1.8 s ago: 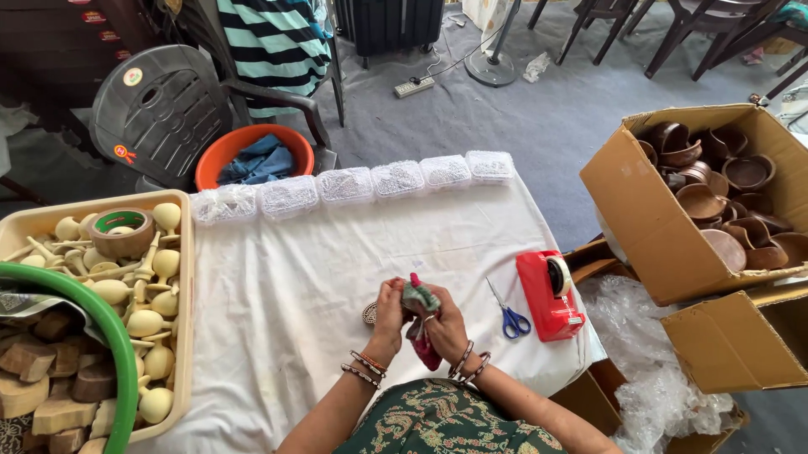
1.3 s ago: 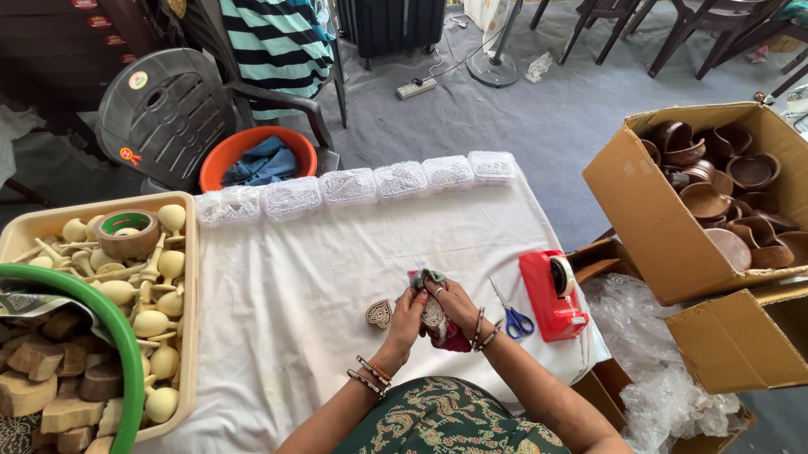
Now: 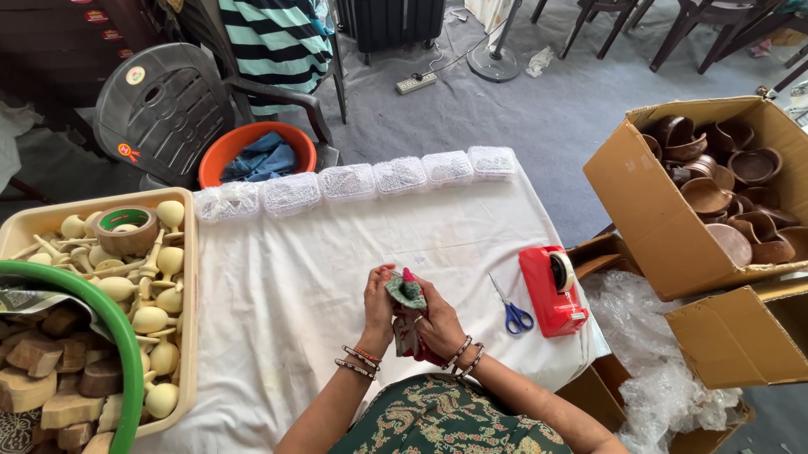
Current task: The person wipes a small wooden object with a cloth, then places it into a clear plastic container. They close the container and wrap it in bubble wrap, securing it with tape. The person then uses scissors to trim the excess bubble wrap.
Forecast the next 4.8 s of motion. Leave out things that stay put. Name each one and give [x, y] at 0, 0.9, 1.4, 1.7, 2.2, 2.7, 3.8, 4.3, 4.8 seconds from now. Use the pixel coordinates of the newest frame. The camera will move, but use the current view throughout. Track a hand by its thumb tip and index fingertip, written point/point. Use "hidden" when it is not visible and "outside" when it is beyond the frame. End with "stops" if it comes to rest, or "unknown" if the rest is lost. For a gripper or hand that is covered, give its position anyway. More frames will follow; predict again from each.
red and green cloth: [409, 309] [399, 292] [417, 291] [405, 295] [410, 298] [395, 297] [391, 298] [417, 297] [414, 302]
left hand: [385, 270]/[395, 268] [393, 268]/[404, 264] [401, 277]/[402, 267] [395, 267]/[398, 256] [383, 271]/[382, 269] [397, 283]/[412, 290] [377, 275]/[393, 273] [390, 277]/[404, 275] [408, 291]/[420, 291]
right hand: [413, 307]/[410, 274] [405, 304]/[408, 263] [419, 281]/[411, 265] [415, 295]/[408, 263] [414, 288]/[406, 270] [393, 294]/[394, 276] [403, 298]/[395, 269] [432, 279]/[430, 260] [421, 274]/[417, 262]

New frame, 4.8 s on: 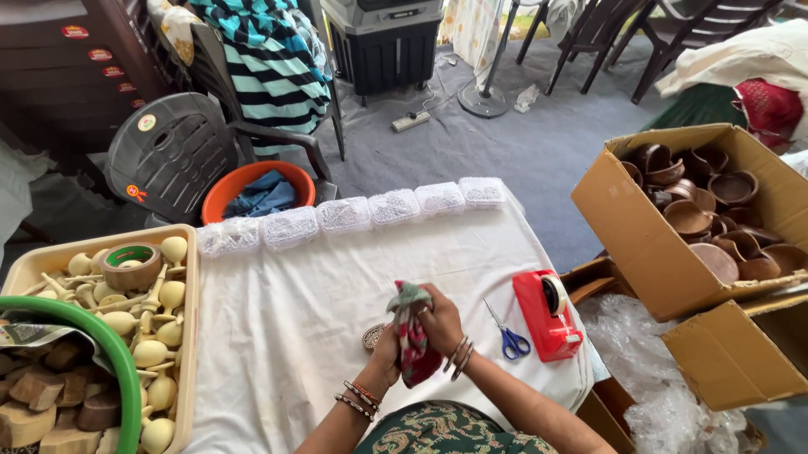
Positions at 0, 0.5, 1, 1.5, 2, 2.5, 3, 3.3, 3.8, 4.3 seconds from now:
red and green cloth: [412, 330] [404, 330] [404, 339] [413, 308] [425, 324] [395, 332] [409, 328] [398, 333] [394, 339] [435, 309]
carved heart-shaped wooden block: hidden hidden hidden [390, 324] [414, 343] hidden hidden hidden hidden [405, 325]
left hand: [405, 321]/[417, 320] [383, 310]/[397, 305] [381, 310]/[393, 309] [378, 306]/[386, 305] [397, 325]/[412, 321] [395, 323]/[406, 322] [386, 312]/[404, 313] [405, 320]/[419, 325] [384, 318]/[404, 317] [394, 304]/[404, 306]
right hand: [418, 302]/[414, 291] [402, 316]/[402, 295] [411, 336]/[402, 315] [408, 320]/[418, 289] [418, 309]/[415, 301] [406, 336]/[399, 314] [416, 327]/[415, 307] [406, 336]/[403, 314] [401, 336]/[398, 316] [437, 292]/[437, 286]

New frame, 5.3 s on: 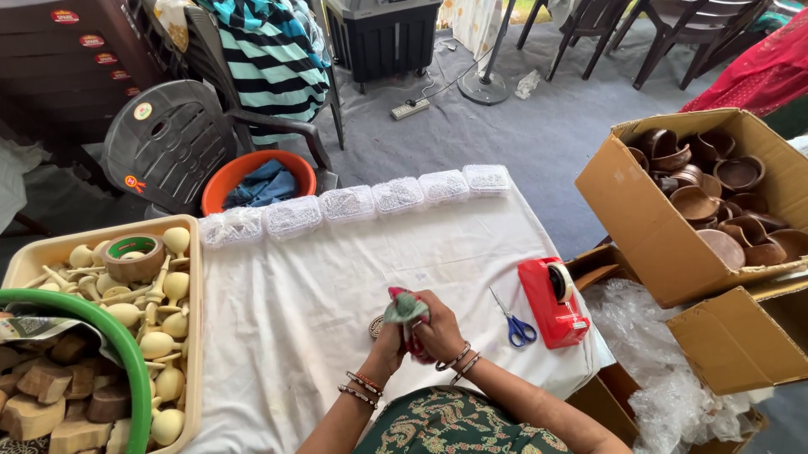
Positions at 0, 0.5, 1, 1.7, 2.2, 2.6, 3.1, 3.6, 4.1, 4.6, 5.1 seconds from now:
red and green cloth: [408, 318] [438, 296] [424, 305] [394, 319] [435, 301] [406, 317] [432, 305] [430, 322] [406, 320] [429, 316] [419, 318]
carved heart-shaped wooden block: [410, 312] [410, 311] [421, 324] [412, 322] [406, 320] [409, 322] [412, 323] [428, 341] [416, 330] [405, 319] [410, 329]
left hand: [401, 305]/[414, 304] [400, 295]/[409, 300] [412, 301]/[426, 303] [404, 313]/[412, 316] [392, 311]/[402, 307] [406, 306]/[419, 312] [405, 307]/[408, 307] [420, 313]/[431, 313] [410, 317]/[412, 312] [393, 301]/[408, 298] [407, 310]/[418, 305]
right hand: [413, 312]/[408, 299] [441, 283]/[440, 270] [424, 290]/[419, 279] [402, 317]/[399, 301] [437, 284]/[433, 282] [415, 316]/[413, 298] [436, 286]/[429, 291] [428, 300]/[425, 291] [409, 319]/[406, 306] [438, 297]/[430, 291] [421, 311]/[417, 291]

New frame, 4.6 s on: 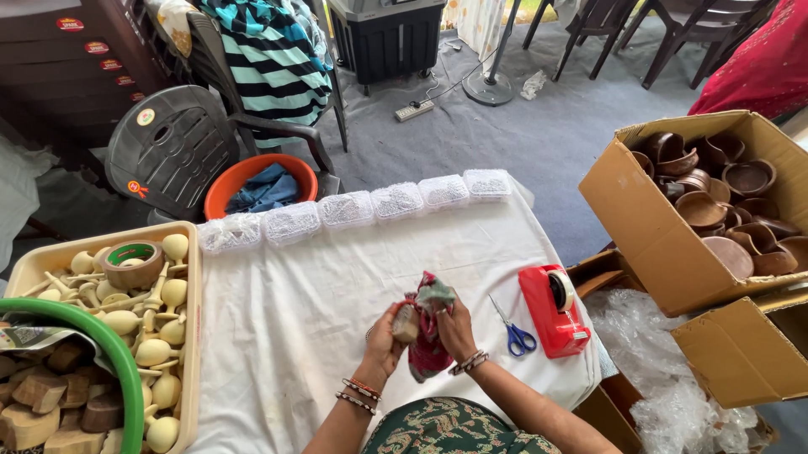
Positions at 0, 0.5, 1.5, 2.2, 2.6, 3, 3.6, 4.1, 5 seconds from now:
red and green cloth: [429, 322] [419, 324] [422, 316] [406, 310] [432, 302] [422, 314] [428, 301] [451, 303] [441, 322]
carved heart-shaped wooden block: [405, 324] [410, 334] [417, 331] [411, 324] [408, 320] [420, 330] [409, 295] [417, 298] [438, 329]
left hand: [393, 306]/[408, 303] [408, 315]/[419, 310] [410, 310]/[425, 310] [411, 310]/[421, 316] [397, 306]/[408, 306] [411, 311]/[425, 310] [407, 297]/[408, 288] [410, 299]/[415, 290] [429, 310]/[439, 314]
right hand: [438, 303]/[431, 296] [421, 317]/[418, 296] [421, 301]/[417, 292] [413, 307]/[411, 296] [429, 302]/[432, 287] [423, 301]/[418, 294] [425, 311]/[423, 280] [449, 289]/[445, 284] [443, 293]/[442, 280]

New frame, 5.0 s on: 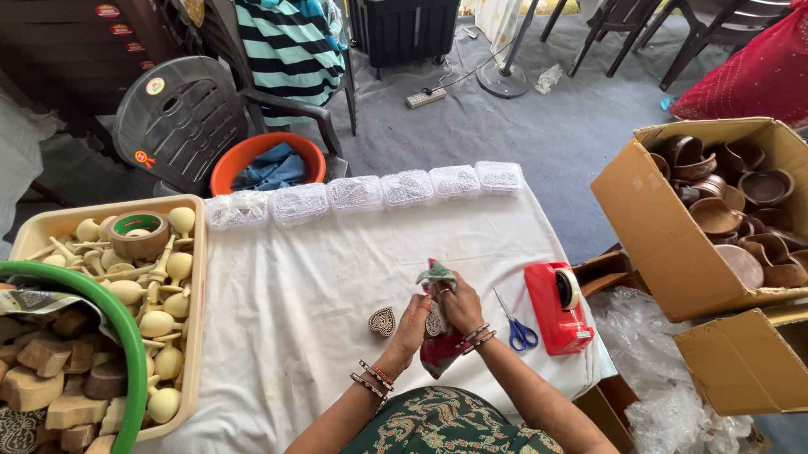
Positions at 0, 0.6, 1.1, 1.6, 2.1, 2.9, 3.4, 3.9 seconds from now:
red and green cloth: [438, 311] [426, 301] [410, 314] [442, 304] [436, 325] [446, 342] [449, 338] [451, 338]
carved heart-shaped wooden block: [434, 318] hidden hidden [412, 309] [414, 319] [430, 315] stops
left hand: [427, 299]/[437, 304] [421, 301]/[437, 309] [411, 300]/[424, 301] [400, 291]/[412, 292] [403, 297]/[416, 305] [387, 332]/[372, 311] stops
right hand: [442, 282]/[442, 270] [432, 301]/[428, 287] [414, 312]/[415, 293] [449, 301]/[447, 282] [441, 299]/[438, 290] [441, 315]/[442, 310] [443, 309]/[442, 305] [445, 308]/[445, 306]

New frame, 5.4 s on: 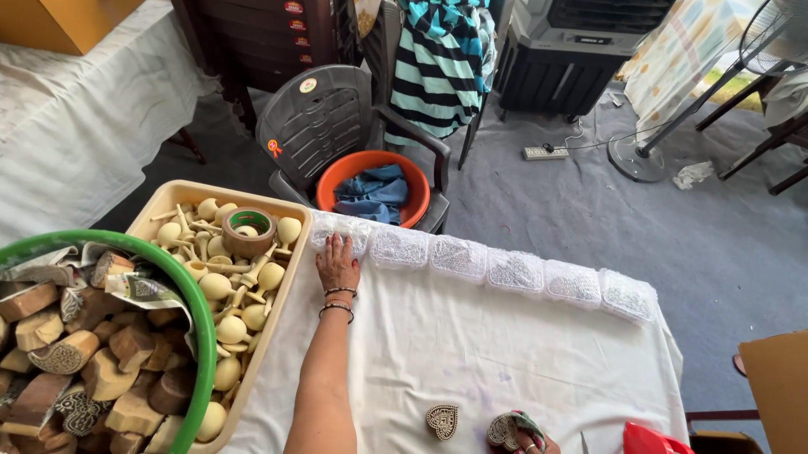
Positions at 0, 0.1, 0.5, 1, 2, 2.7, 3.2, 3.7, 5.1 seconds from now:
red and green cloth: hidden [523, 436] [510, 446] outside outside outside outside stops
carved heart-shaped wooden block: hidden [500, 434] [497, 432] [493, 430] [457, 379] stops
clear plastic hinged container: hidden hidden hidden hidden hidden outside outside outside [417, 421]
left hand: [356, 261]/[347, 236] [356, 261]/[348, 237] [387, 284]/[378, 264] [437, 453]/[445, 406] [440, 433]/[432, 399] outside outside outside outside

